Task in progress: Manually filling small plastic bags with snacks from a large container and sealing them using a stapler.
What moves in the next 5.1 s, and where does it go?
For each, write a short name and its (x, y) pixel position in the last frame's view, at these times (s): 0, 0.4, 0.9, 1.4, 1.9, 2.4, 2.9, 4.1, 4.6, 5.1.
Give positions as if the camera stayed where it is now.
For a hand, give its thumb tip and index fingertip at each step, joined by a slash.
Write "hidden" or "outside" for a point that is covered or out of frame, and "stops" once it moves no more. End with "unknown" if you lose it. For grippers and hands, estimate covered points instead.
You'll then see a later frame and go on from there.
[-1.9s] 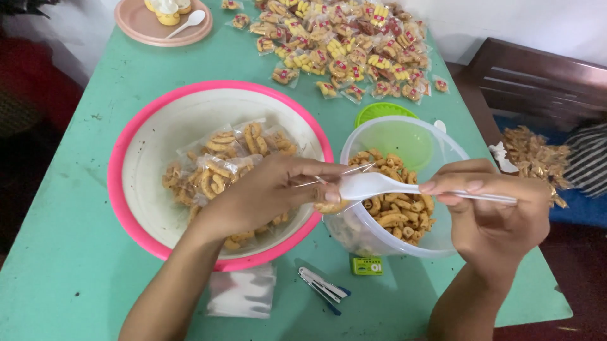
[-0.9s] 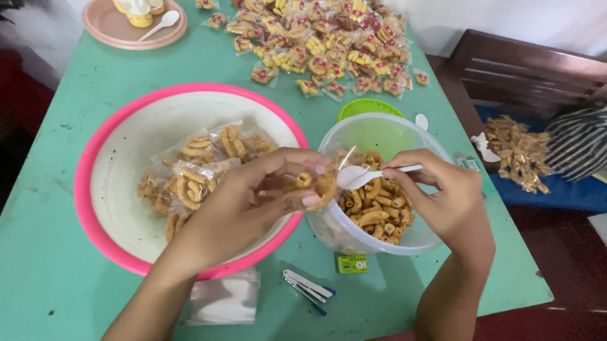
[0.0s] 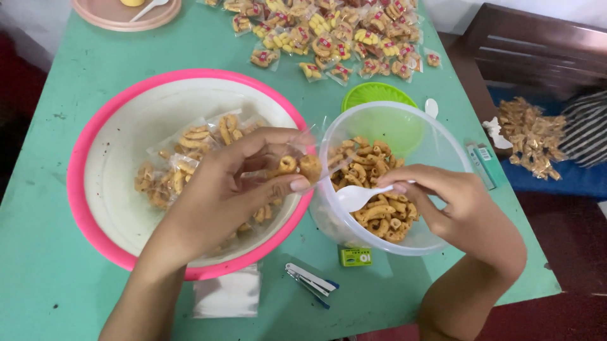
white plastic spoon: (374, 192) (369, 187) (366, 199) (376, 200) (353, 200) (378, 170) (379, 162) (422, 155) (422, 158) (428, 161)
small clear snack bag: (305, 165) (307, 164) (309, 162) (309, 162) (309, 163) (307, 164) (302, 170) (310, 188) (316, 192) (315, 187)
left hand: (300, 181)/(311, 136) (301, 179)/(313, 137) (307, 181)/(315, 141) (306, 179)/(314, 141) (306, 181)/(317, 142) (302, 180)/(312, 142) (303, 187)/(314, 152) (302, 206)/(314, 186) (313, 215)/(318, 193) (315, 209)/(319, 188)
right hand: (401, 190)/(381, 181) (399, 184)/(373, 174) (402, 194)/(370, 184) (411, 196)/(369, 195) (370, 196)/(347, 193) (405, 165)/(393, 160) (408, 158)/(400, 153) (454, 147)/(455, 133) (454, 151)/(457, 135) (464, 158)/(474, 141)

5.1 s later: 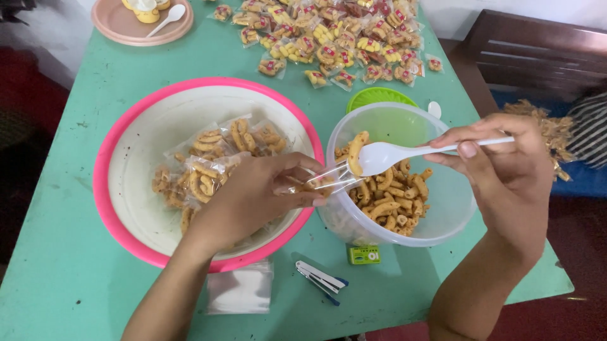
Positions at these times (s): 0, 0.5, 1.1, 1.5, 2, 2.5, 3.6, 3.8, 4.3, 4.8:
white plastic spoon: (429, 150) (432, 164) (420, 169) (420, 165) (435, 159) (404, 153) (367, 219) stops
small clear snack bag: (324, 180) (324, 177) (326, 172) (328, 171) (334, 172) (332, 167) (350, 178) (350, 185) (349, 175) (335, 175)
long curved yellow snack piece: (356, 152) (356, 154) (358, 151) (353, 156) (357, 160) (359, 148) (374, 157) (381, 172) (369, 157) (354, 166)
left hand: (324, 200)/(327, 181) (326, 192)/(326, 171) (327, 189)/(328, 168) (330, 187)/(338, 155) (335, 188)/(341, 159) (334, 183)/(340, 150) (341, 192)/(359, 158) (345, 196)/(363, 163) (354, 202)/(361, 167) (350, 189)/(349, 180)
right hand: (463, 148)/(472, 131) (477, 171)/(477, 162) (475, 187)/(460, 187) (473, 187)/(465, 188) (487, 177)/(494, 191) (421, 145)/(432, 139) (394, 197)/(396, 154) (383, 195)/(399, 141) (374, 181)/(391, 146) (361, 190)/(380, 150)

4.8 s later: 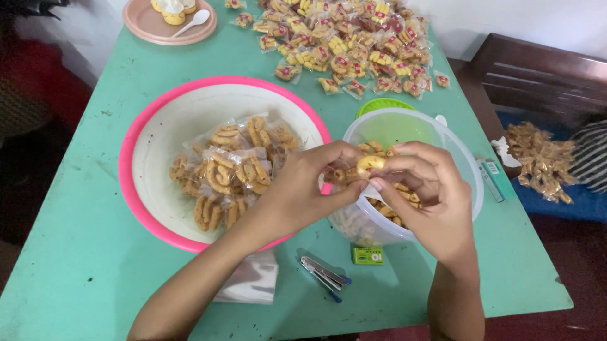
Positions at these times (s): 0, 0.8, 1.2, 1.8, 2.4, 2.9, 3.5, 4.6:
small clear snack bag: (353, 170) (353, 173) (354, 176) (353, 182) (353, 186) (358, 187) (358, 186) (360, 194)
long curved yellow snack piece: (371, 163) (375, 164) (387, 164) (373, 174) (372, 181) (377, 179) (368, 183) (369, 195)
left hand: (366, 183)/(365, 175) (365, 185)/(365, 171) (369, 185)/(368, 176) (374, 193)/(376, 182) (370, 206)/(368, 175) (375, 210)/(372, 194) (373, 202)/(374, 178) (369, 184)/(379, 179)
right hand: (376, 187)/(396, 149) (391, 178)/(393, 163) (408, 168)/(413, 160) (391, 183)/(394, 171) (405, 185)/(398, 174) (399, 188)/(402, 179) (403, 196)/(394, 192) (385, 200)/(409, 157)

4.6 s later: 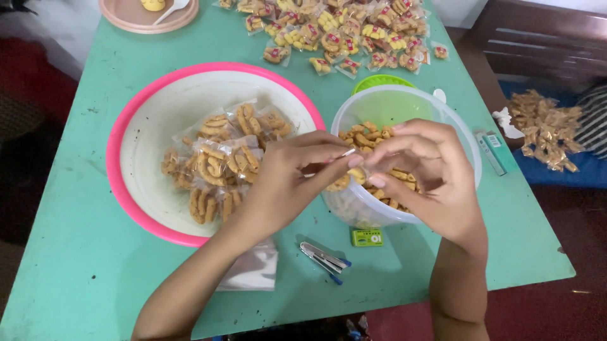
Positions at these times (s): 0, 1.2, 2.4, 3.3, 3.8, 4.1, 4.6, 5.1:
small clear snack bag: (347, 173) (341, 158) (348, 177) (349, 176) (353, 184) (353, 178) (337, 169) (334, 178)
long curved yellow snack piece: (357, 174) (348, 154) (366, 167) (365, 173) (365, 178) (359, 174) (343, 163) (342, 174)
left hand: (355, 162)/(366, 156) (337, 144)/(343, 130) (338, 170)/(350, 160) (354, 187)/(361, 151) (349, 178)/(356, 156) (346, 177)/(350, 154) (333, 165)/(336, 147) (336, 169)/(339, 156)
right hand: (373, 178)/(394, 131) (414, 140)/(384, 148) (376, 167)/(378, 157) (376, 165)/(377, 157) (379, 170)/(378, 156) (404, 169)/(395, 145) (348, 265)/(347, 230) (300, 270)/(317, 245)

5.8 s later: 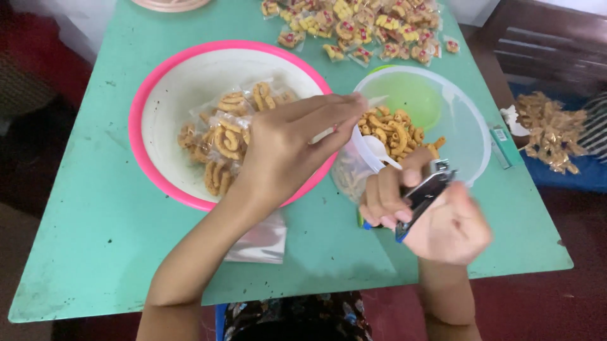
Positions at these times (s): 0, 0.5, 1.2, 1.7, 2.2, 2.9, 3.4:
small clear snack bag: (362, 112) (367, 113) (377, 117) (382, 117) (392, 128) (397, 132) (389, 126)
blue and silver stapler: (424, 197) (481, 143) (459, 155) (467, 160) (456, 135) (461, 146) (446, 146)
left hand: (353, 123)/(362, 107) (376, 138)/(388, 131) (383, 179)/(405, 163) (390, 181)/(402, 172) (389, 153)/(392, 148) (386, 158)/(400, 151) (384, 155)/(399, 149)
right hand: (453, 185)/(412, 193) (550, 121)/(498, 147) (533, 165)/(477, 177) (548, 150)/(481, 182) (529, 99)/(497, 146) (541, 128)/(491, 165) (520, 109)/(478, 159)

